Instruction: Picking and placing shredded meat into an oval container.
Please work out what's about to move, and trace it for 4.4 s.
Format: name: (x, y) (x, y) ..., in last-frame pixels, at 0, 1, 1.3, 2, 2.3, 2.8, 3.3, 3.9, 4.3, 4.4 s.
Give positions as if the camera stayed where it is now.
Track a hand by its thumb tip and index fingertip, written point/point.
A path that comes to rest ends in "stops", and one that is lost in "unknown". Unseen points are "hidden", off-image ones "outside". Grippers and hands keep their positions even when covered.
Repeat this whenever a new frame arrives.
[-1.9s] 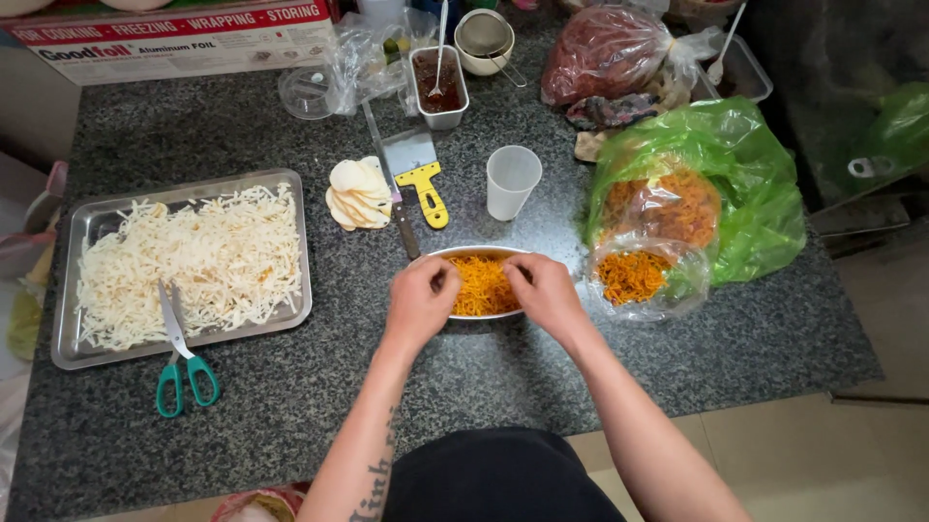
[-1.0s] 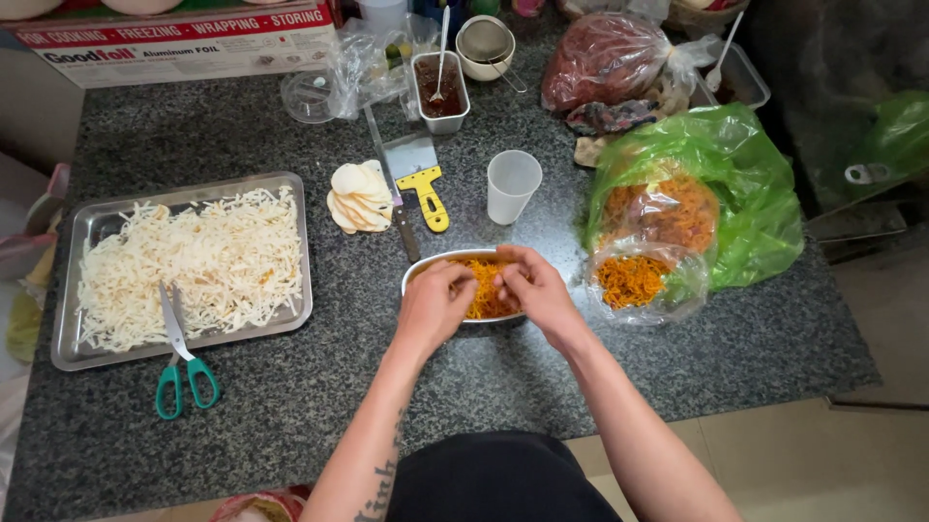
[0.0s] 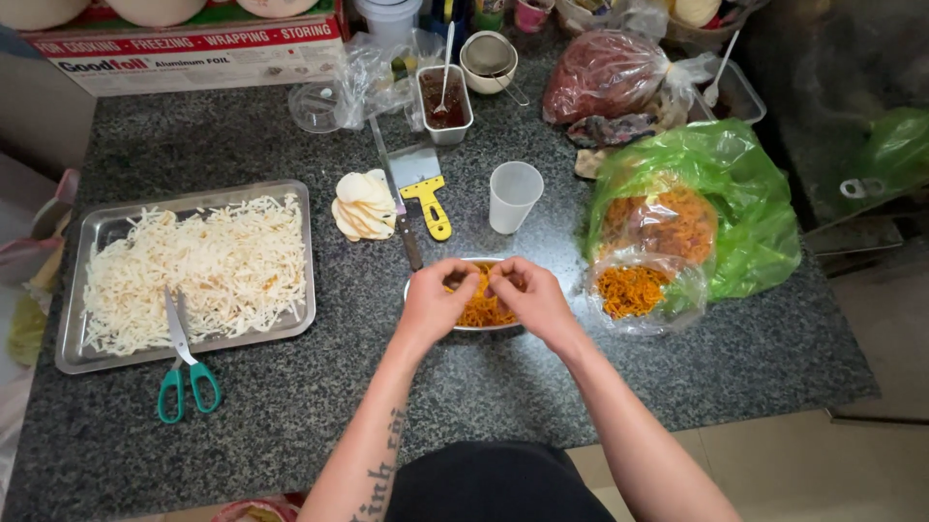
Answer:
left hand: (478, 282)/(478, 274) (477, 294)/(474, 290) (477, 298)/(474, 296) (466, 282)/(465, 275) (451, 283)/(456, 283) (435, 289)/(447, 282) (446, 303)/(447, 297) (493, 293)/(499, 275) (477, 286)/(480, 278) (473, 284)/(477, 276)
right hand: (490, 280)/(489, 279) (488, 296)/(486, 289) (491, 290)/(489, 284) (506, 280)/(512, 279) (515, 277)/(511, 281) (500, 292)/(501, 288) (520, 283)/(523, 280) (514, 279)/(504, 252) stops

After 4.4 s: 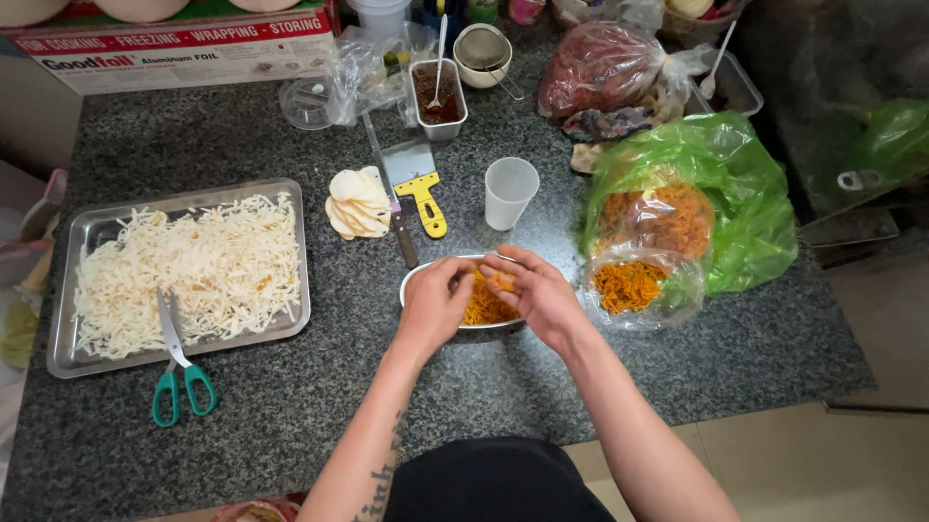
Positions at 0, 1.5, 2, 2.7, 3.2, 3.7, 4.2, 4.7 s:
left hand: (471, 282)/(475, 274) (475, 290)/(471, 288) (470, 286)/(467, 289) (455, 287)/(454, 293) (455, 290)/(461, 281) (483, 290)/(488, 283) (465, 281)/(467, 288) (485, 290)/(487, 284)
right hand: (514, 278)/(502, 248) (483, 282)/(481, 279) (492, 269)/(490, 297) (496, 278)/(498, 293) (514, 260)/(494, 269) (503, 279)/(492, 247) (515, 271)/(504, 254) (501, 276)/(491, 252)

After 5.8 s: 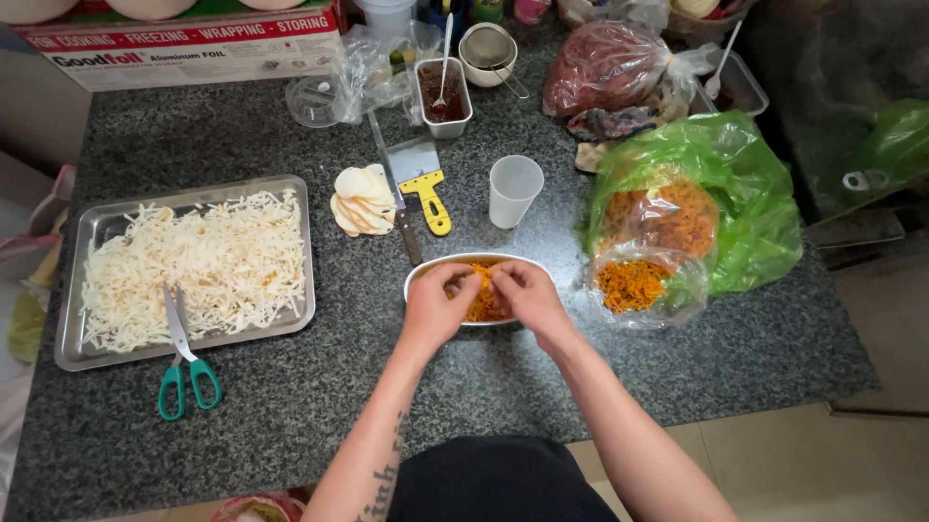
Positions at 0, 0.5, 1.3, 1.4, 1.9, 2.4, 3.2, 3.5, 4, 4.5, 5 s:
left hand: (478, 284)/(473, 279) (456, 273)/(457, 274) (467, 290)/(461, 299) (471, 290)/(466, 281) (479, 294)/(475, 285) (458, 290)/(459, 299) (470, 284)/(468, 277) (470, 282)/(467, 279) (452, 261)/(457, 262) (472, 281)/(468, 280) (441, 268)/(446, 267)
right hand: (496, 274)/(490, 277) (491, 275)/(487, 280) (499, 268)/(494, 271) (497, 270)/(492, 271) (490, 274)/(484, 274) (503, 266)/(498, 263) (481, 283)/(482, 282) (479, 280)/(477, 277) (504, 262)/(499, 268) (478, 281)/(478, 283) (504, 270)/(498, 269)

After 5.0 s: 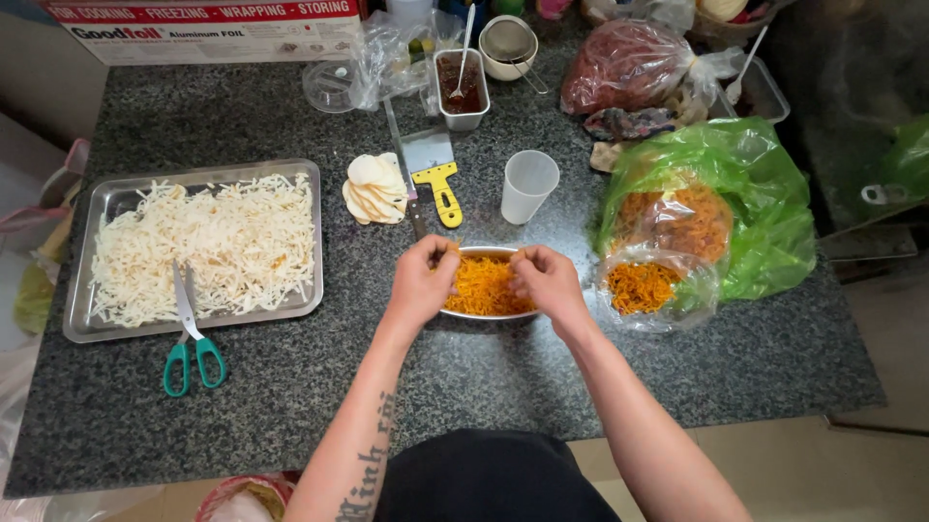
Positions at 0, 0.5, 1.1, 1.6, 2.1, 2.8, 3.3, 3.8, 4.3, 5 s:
left hand: (454, 257)/(459, 257) (476, 279)/(475, 276) (477, 283)/(473, 281) (486, 283)/(484, 264) (481, 280)/(482, 270) (484, 279)/(483, 273) (464, 275)/(466, 276) (490, 298)/(489, 285) (461, 279)/(464, 278) (444, 276)/(453, 268)
right hand: (517, 263)/(511, 262) (487, 275)/(487, 272) (496, 279)/(492, 279) (495, 276)/(494, 273) (501, 271)/(495, 273) (492, 266)/(490, 270) (513, 265)/(507, 264) (504, 266)/(496, 269) (529, 263)/(520, 267) (534, 267)/(526, 259)

